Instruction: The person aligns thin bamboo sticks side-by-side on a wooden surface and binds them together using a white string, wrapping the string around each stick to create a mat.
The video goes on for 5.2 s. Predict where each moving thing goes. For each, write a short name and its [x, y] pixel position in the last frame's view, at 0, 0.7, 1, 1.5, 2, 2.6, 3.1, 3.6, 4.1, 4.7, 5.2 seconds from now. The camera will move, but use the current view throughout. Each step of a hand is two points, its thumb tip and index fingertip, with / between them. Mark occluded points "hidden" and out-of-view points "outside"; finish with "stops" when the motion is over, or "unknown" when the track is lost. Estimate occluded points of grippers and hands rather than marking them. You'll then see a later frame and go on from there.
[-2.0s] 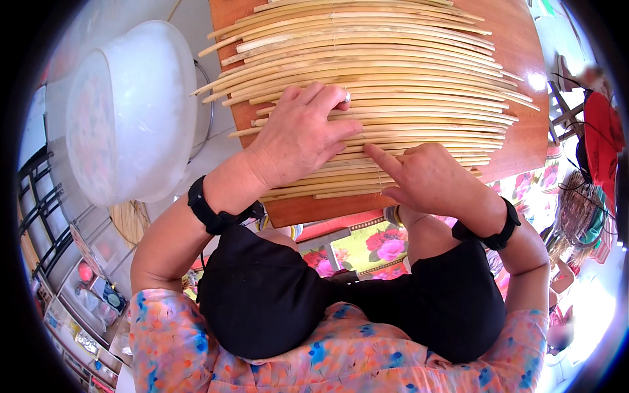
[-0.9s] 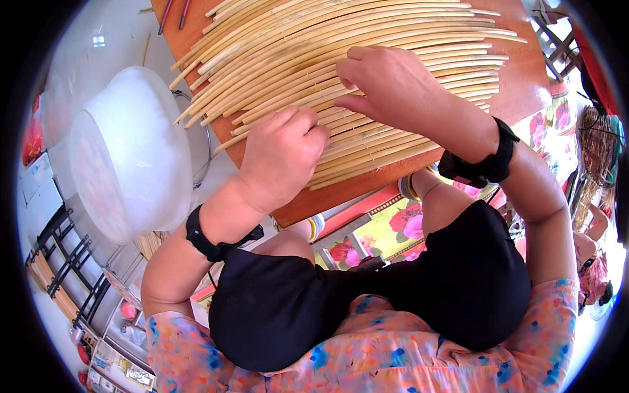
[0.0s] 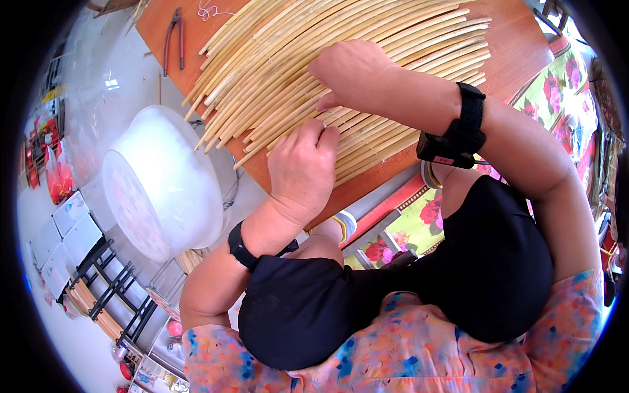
right hand: [327, 107]/[333, 82] [326, 109]/[335, 83] [326, 107]/[332, 83] [327, 108]/[337, 82] [327, 107]/[337, 81] [323, 107]/[338, 81] [322, 106]/[333, 81] [322, 103]/[335, 81] [320, 102]/[335, 79] [321, 94]/[337, 79] [321, 94]/[335, 78]

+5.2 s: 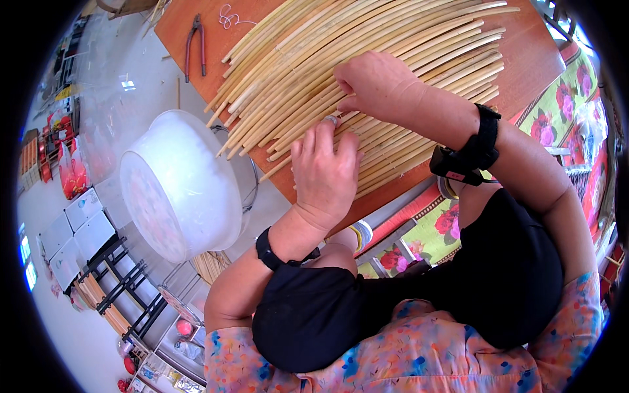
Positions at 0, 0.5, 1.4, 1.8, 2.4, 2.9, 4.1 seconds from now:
left hand: [353, 155]/[351, 145] [354, 155]/[347, 143] [354, 156]/[350, 142] [354, 155]/[351, 138] [356, 155]/[348, 136] [355, 155]/[350, 132] [354, 153]/[349, 130]
right hand: [343, 106]/[357, 91] [344, 110]/[356, 90] [345, 109]/[354, 88] [346, 107]/[355, 86] [349, 98]/[357, 88] [343, 95]/[362, 87] [341, 88]/[357, 77]

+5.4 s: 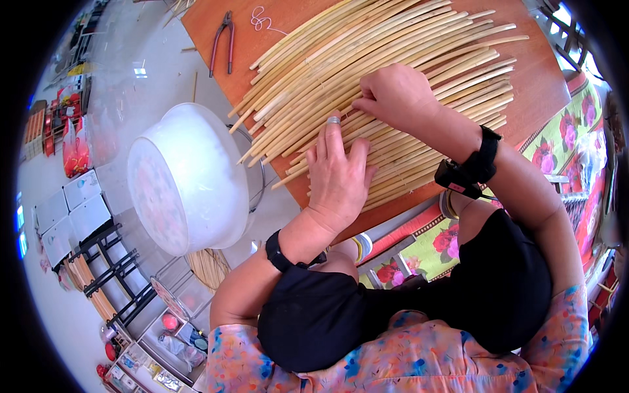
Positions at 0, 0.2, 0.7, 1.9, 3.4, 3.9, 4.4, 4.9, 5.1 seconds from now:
mat of bamboo sticks: [366, 96] [365, 97] [365, 96] [349, 107] stops
left hand: [367, 169]/[365, 148] [367, 169]/[364, 148] [359, 159]/[349, 139] [334, 115]/[313, 76] [326, 108]/[313, 77] [325, 106]/[313, 78] [325, 104]/[313, 77] stops
right hand: [359, 102]/[377, 99] [359, 103]/[377, 99] [366, 111]/[371, 103] [368, 150]/[350, 111] [367, 153]/[346, 110] [367, 153]/[346, 110] [368, 153]/[346, 109] [364, 150]/[341, 105] [364, 150]/[341, 105]

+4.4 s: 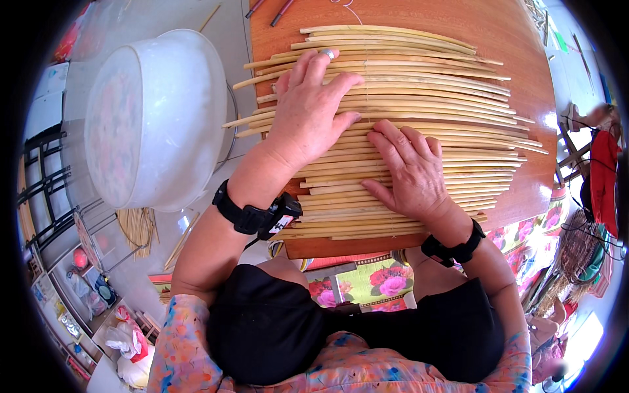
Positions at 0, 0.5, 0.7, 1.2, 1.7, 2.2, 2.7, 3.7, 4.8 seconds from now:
left hand: [352, 113]/[358, 80] [350, 109]/[356, 80] [350, 108]/[357, 80] [349, 106]/[356, 78] [346, 130]/[352, 121] [344, 135]/[348, 130] [344, 131]/[354, 123] [340, 130]/[355, 109] [343, 129]/[360, 106]
right hand: [368, 182]/[372, 131] [365, 177]/[370, 124] [365, 178]/[369, 124] [365, 180]/[378, 143] [364, 180]/[382, 149] [388, 99]/[402, 90] [370, 99]/[384, 78] [367, 103]/[384, 81] [369, 97]/[384, 82]

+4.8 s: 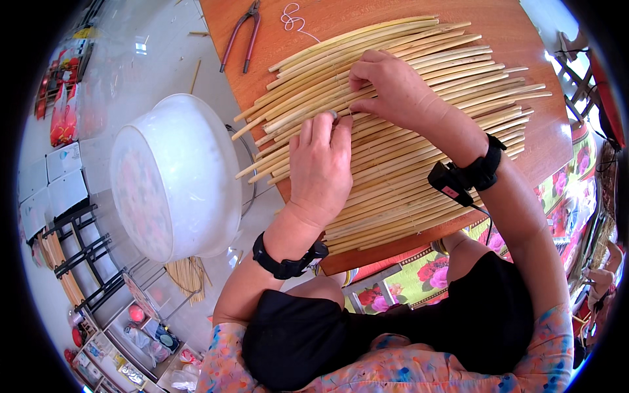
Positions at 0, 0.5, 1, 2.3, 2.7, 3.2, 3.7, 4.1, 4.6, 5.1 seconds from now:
right hand: [355, 106]/[363, 88] [355, 99]/[363, 88] [350, 104]/[361, 86] [354, 91]/[361, 82] [350, 86]/[360, 80] [353, 85]/[360, 73] [351, 83]/[360, 74] [351, 82]/[359, 72] [351, 83]/[360, 73] [350, 77]/[362, 70]

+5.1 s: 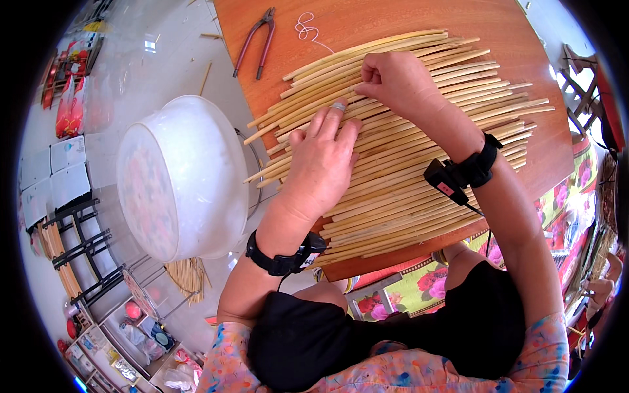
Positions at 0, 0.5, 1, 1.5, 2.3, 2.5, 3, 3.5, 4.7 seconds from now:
left hand: [349, 156]/[357, 125] [348, 155]/[357, 125] [348, 155]/[357, 124] [348, 155]/[357, 124] [349, 154]/[357, 123] [349, 151]/[354, 121] [335, 78]/[333, 71] [340, 77]/[335, 71] [336, 73]/[333, 72]
right hand: [360, 89]/[372, 82] [360, 88]/[371, 83] [361, 82]/[371, 80] [363, 81]/[372, 79] [362, 78]/[374, 75] [361, 78]/[374, 75] [361, 76]/[368, 74] [361, 88]/[361, 81] [370, 100]/[357, 78]

